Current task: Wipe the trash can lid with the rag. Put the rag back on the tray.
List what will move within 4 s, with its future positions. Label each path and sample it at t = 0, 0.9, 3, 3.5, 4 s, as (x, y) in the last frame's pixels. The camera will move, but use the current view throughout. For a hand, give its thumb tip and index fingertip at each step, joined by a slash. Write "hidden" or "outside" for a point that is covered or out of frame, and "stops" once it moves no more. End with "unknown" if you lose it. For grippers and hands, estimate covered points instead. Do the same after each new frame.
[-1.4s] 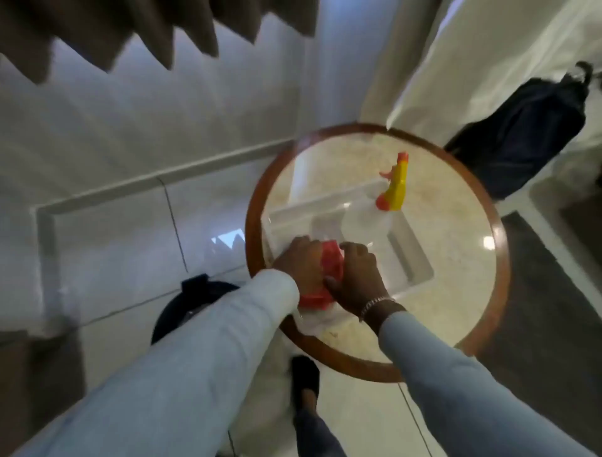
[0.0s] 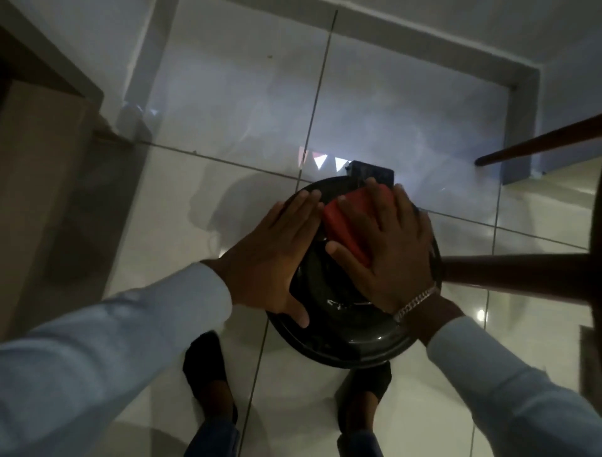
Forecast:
red rag: (356, 219) (378, 242) hidden (338, 400) outside
left hand: (317, 323)/(323, 204) (312, 322)/(324, 206) (311, 327)/(327, 213) (389, 247)/(359, 234) unknown
right hand: (330, 244)/(344, 198) (337, 248)/(362, 211) unknown

